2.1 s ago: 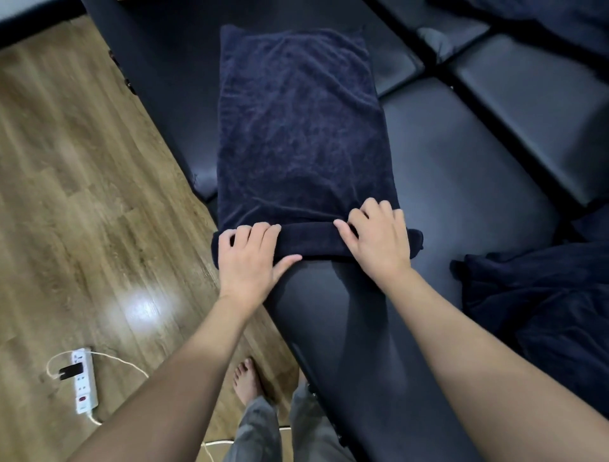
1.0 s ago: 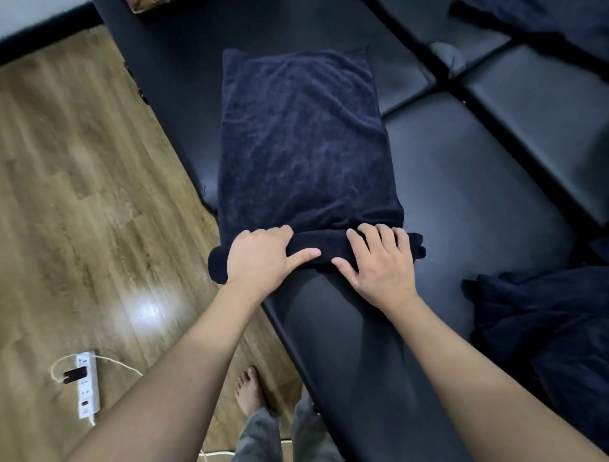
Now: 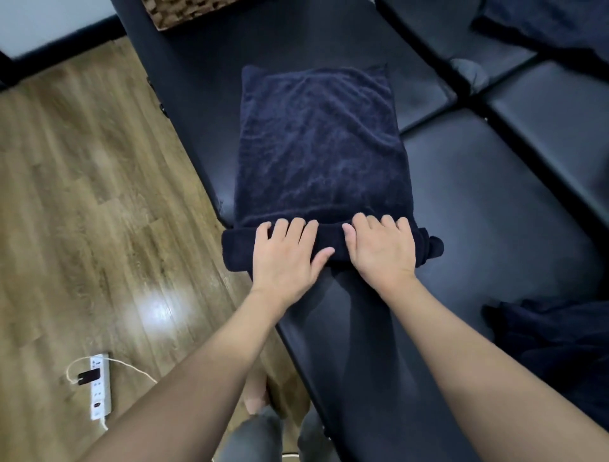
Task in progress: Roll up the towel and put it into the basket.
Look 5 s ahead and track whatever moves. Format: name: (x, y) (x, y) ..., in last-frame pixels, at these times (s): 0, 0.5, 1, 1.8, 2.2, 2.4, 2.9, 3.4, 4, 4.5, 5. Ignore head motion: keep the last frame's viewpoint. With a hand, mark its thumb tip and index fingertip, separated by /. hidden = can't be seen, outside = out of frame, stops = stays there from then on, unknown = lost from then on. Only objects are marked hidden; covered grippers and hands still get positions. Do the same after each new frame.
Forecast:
dark navy towel: (325, 179) (324, 164) (323, 156) (323, 145) (319, 139) (323, 131) (318, 125) (318, 117) (320, 104) (320, 98) (315, 88)
left hand: (324, 243)/(303, 230) (311, 199)/(298, 223) (318, 189)/(301, 204) (314, 162)/(301, 188) (320, 169)/(307, 174) (316, 139)/(305, 165) (310, 149)/(299, 153) (300, 118)/(297, 143) (304, 91)/(296, 121) (310, 74)/(303, 100) (307, 73)/(301, 93)
right hand: (352, 218)/(367, 232) (331, 223)/(349, 214) (347, 190)/(357, 202) (341, 182)/(354, 185) (337, 147)/(346, 171) (338, 157)/(347, 165) (325, 129)/(333, 149) (323, 125)/(332, 141) (339, 94)/(344, 116) (335, 85)/(338, 97) (328, 65)/(334, 86)

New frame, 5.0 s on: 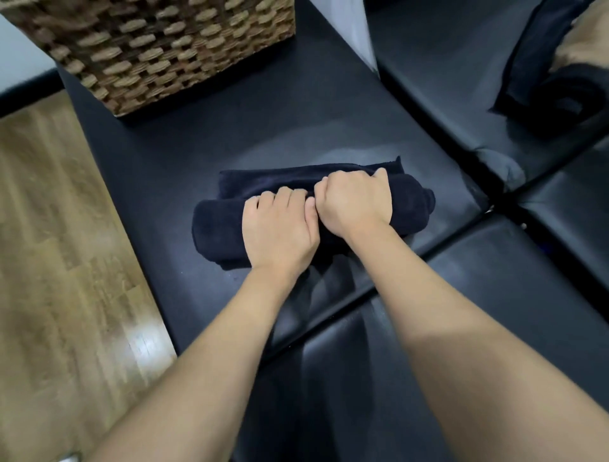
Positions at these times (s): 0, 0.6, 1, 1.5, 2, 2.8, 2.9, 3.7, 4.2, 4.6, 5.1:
dark navy towel: (313, 208) (312, 195) (309, 182) (324, 198) (327, 239) (411, 390) outside hidden outside outside outside
left hand: (303, 196)/(296, 211) (301, 178)/(296, 191) (303, 139)/(289, 154) (314, 153)/(308, 174) (316, 203)/(304, 220) (453, 314)/(400, 330) unknown
right hand: (330, 179)/(338, 204) (326, 159)/(332, 180) (327, 154)/(330, 162) (339, 155)/(333, 152) (329, 216)/(375, 212) (446, 342)/(440, 252) unknown

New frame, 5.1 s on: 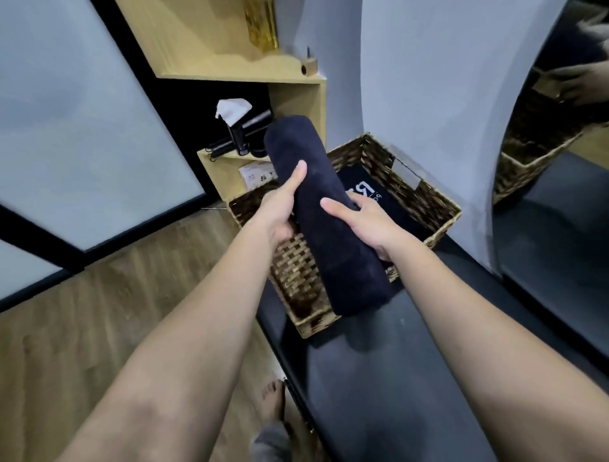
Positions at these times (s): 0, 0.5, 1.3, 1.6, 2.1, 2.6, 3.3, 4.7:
dark navy towel: (326, 219) (319, 213) (320, 236) (320, 239) (325, 242) (323, 241) (320, 241) (326, 243)
left hand: (315, 161)/(309, 184) (320, 189)/(312, 208) (312, 222)/(308, 242) (311, 224)/(307, 242) (313, 226)/(312, 247) (299, 208)/(294, 234) (315, 220)/(285, 220) (309, 219)/(286, 222)
right hand: (322, 203)/(322, 202) (320, 234)/(334, 226) (320, 255)/(332, 242) (322, 264)/(341, 237) (336, 278)/(347, 242) (337, 283)/(353, 254) (346, 293)/(351, 246) (347, 285)/(368, 269)

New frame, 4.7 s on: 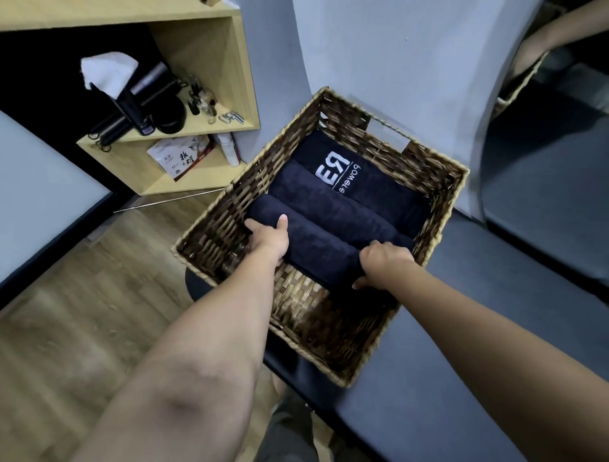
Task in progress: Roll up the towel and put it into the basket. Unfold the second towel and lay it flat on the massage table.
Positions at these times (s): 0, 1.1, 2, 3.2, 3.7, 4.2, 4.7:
dark navy towel: (322, 251) (295, 245) stops
left hand: (281, 217)/(250, 225) (481, 224)/(476, 174) outside outside outside outside outside
right hand: (352, 287)/(367, 259) (511, 231)/(526, 203) outside outside outside outside outside

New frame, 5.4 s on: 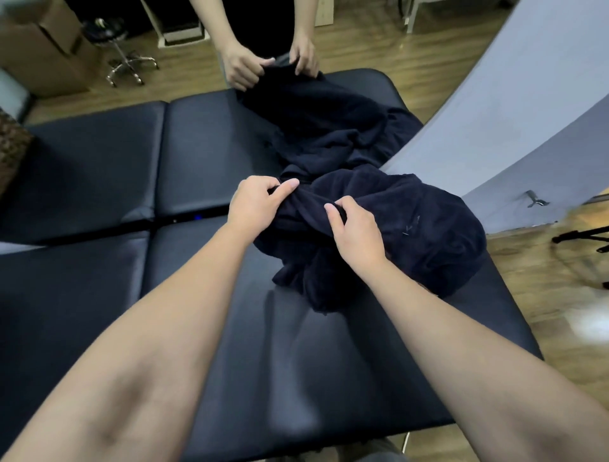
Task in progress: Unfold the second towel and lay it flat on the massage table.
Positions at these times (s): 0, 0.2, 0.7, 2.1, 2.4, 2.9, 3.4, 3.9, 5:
dark navy towel: (352, 227) (328, 230) (157, 282) outside outside outside outside outside outside
left hand: (290, 180)/(261, 205) (232, 188)/(200, 215) outside unknown
right hand: (324, 205)/(329, 212) (274, 215)/(280, 222) (73, 284)/(77, 276) outside outside unknown

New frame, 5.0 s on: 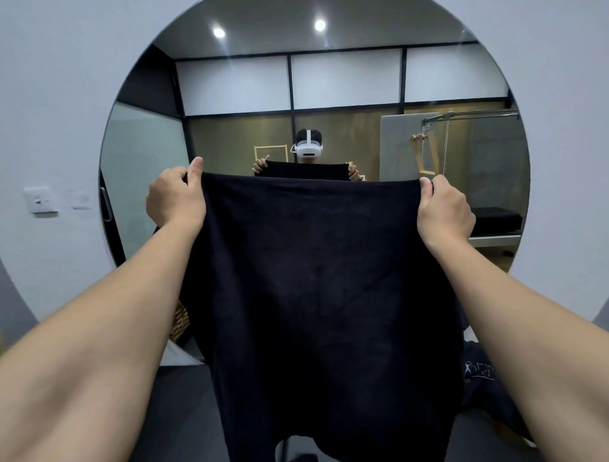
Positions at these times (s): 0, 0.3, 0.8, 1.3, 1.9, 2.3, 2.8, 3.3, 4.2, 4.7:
dark navy towel: (322, 314) (326, 312) (316, 314) (306, 311) (309, 318) (315, 318) (320, 319) (319, 315) (308, 339) (339, 401)
left hand: (192, 157)/(179, 194) (190, 149)/(179, 185) (193, 148)/(180, 183) (187, 151)/(174, 185) (177, 149)/(166, 187) (181, 154)/(171, 192) (182, 160)/(171, 198) (183, 156)/(167, 199) (145, 167)/(133, 195) (82, 162)/(71, 196)
right hand: (430, 176)/(433, 192) (433, 161)/(442, 180) (424, 175)/(440, 192) (421, 176)/(440, 194) (413, 194)/(446, 212) (436, 167)/(447, 194) (447, 160)/(463, 187) (454, 157)/(471, 188) (480, 163)/(496, 194) (579, 152)/(578, 193)

